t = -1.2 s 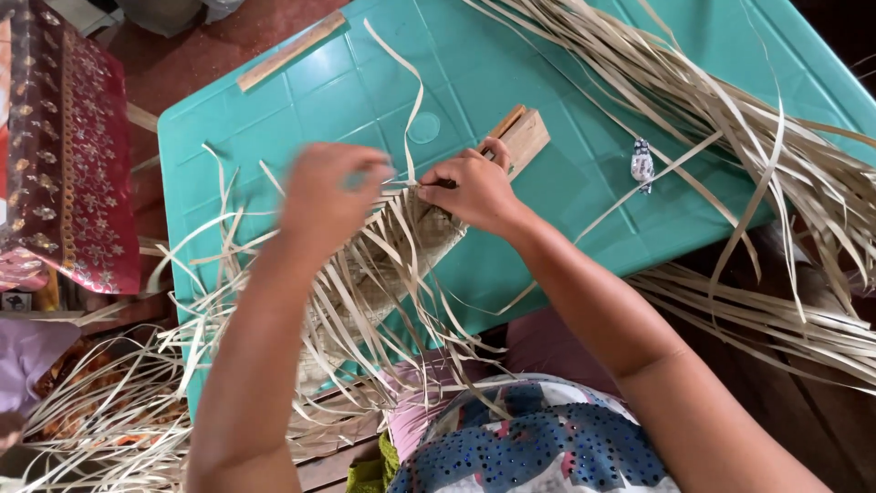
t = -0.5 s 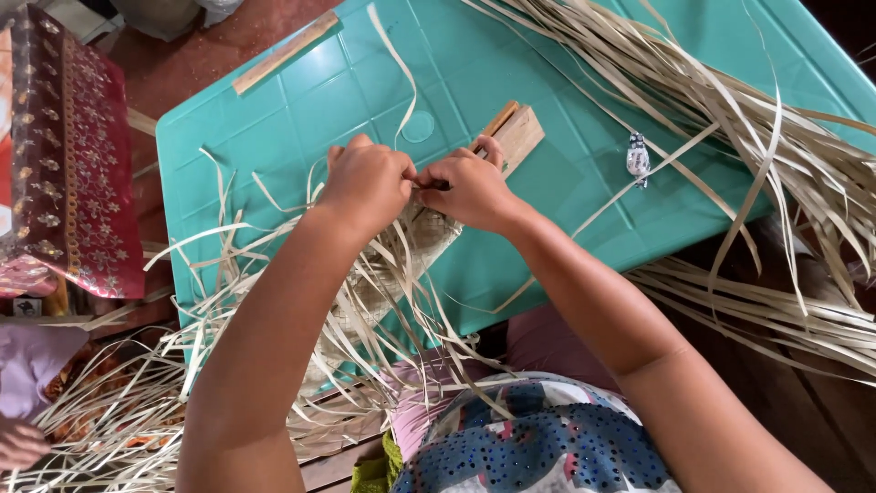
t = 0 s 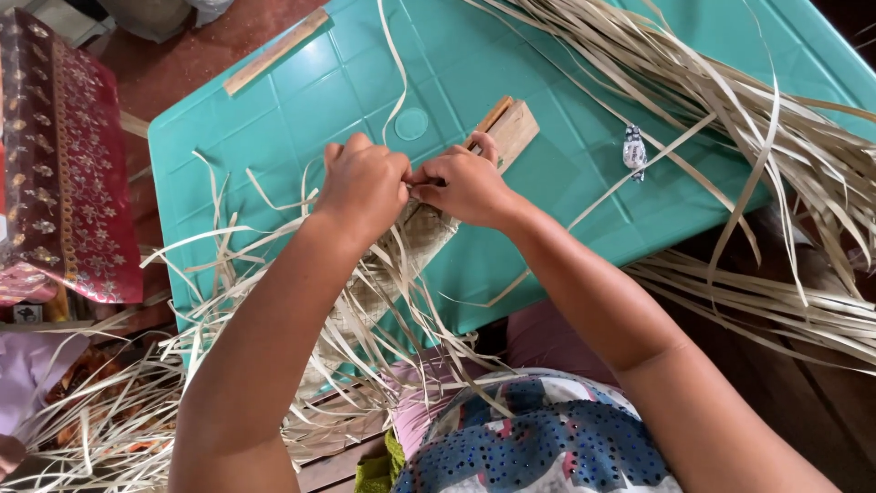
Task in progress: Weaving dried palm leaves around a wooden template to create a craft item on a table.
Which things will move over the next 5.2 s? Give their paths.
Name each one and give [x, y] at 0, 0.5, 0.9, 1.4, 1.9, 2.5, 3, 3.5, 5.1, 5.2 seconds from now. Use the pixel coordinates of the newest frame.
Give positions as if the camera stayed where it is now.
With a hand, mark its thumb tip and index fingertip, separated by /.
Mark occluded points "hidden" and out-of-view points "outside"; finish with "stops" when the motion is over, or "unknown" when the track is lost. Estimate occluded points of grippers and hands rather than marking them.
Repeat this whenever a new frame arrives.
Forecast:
woven palm piece on wooden template: [367, 271] [366, 271] [364, 273] [365, 275] [373, 277] [371, 291] [370, 291] [365, 290] [358, 287] [358, 288]
long dried palm leaf strip: [404, 82] [404, 82] [404, 82] [404, 82] [404, 82] [404, 82] [404, 82] [424, 88] [531, 54] [492, 34]
left hand: [397, 187]/[396, 186] [403, 189]/[399, 184] [390, 182]/[393, 197] [359, 180]/[361, 191] [400, 187]/[392, 188] [396, 194]/[398, 200] [402, 196]/[405, 196] [395, 194]/[394, 193] [374, 201]/[382, 205] [372, 200]/[381, 203]
right hand: [414, 188]/[417, 188] [415, 185]/[420, 190] [418, 181]/[421, 189] [415, 178]/[417, 185] [414, 185]/[417, 186] [415, 215]/[415, 193] [404, 180]/[406, 172] [446, 47]/[441, 42] outside outside

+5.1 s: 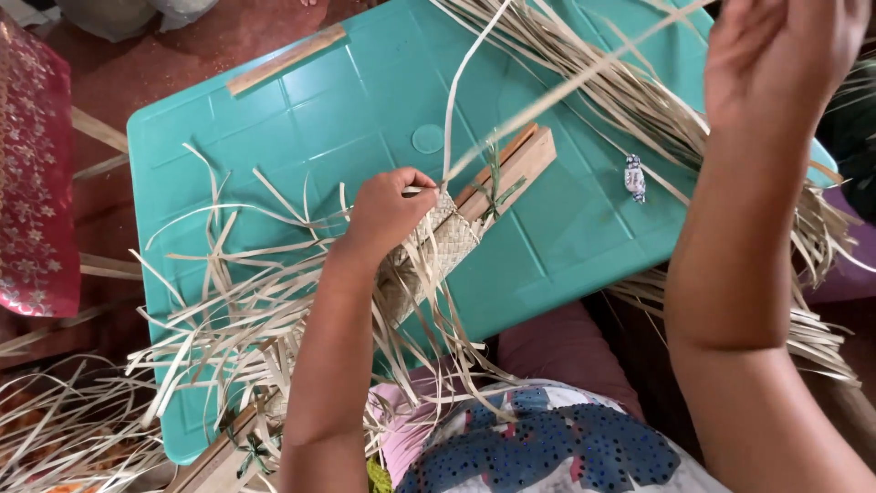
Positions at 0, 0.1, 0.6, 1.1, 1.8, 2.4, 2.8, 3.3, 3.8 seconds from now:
long dried palm leaf strip: [582, 78] [569, 52] [414, 56] [424, 54] [424, 62] [436, 144] [415, 299] [432, 298] hidden
left hand: [430, 197]/[434, 202] [428, 196]/[432, 201] [424, 194]/[427, 201] [425, 194]/[430, 198] [434, 175]/[416, 184] [402, 268]/[394, 283] [372, 475]/outside [315, 422]/[292, 397] [434, 215]/[425, 203]
right hand: outside [754, 25]/outside [476, 139]/[459, 120] [440, 128]/[449, 104] [433, 141]/[435, 112] [459, 84]/[444, 71] [458, 104]/[451, 82] [490, 127]/[480, 115] [441, 164]/[451, 174]

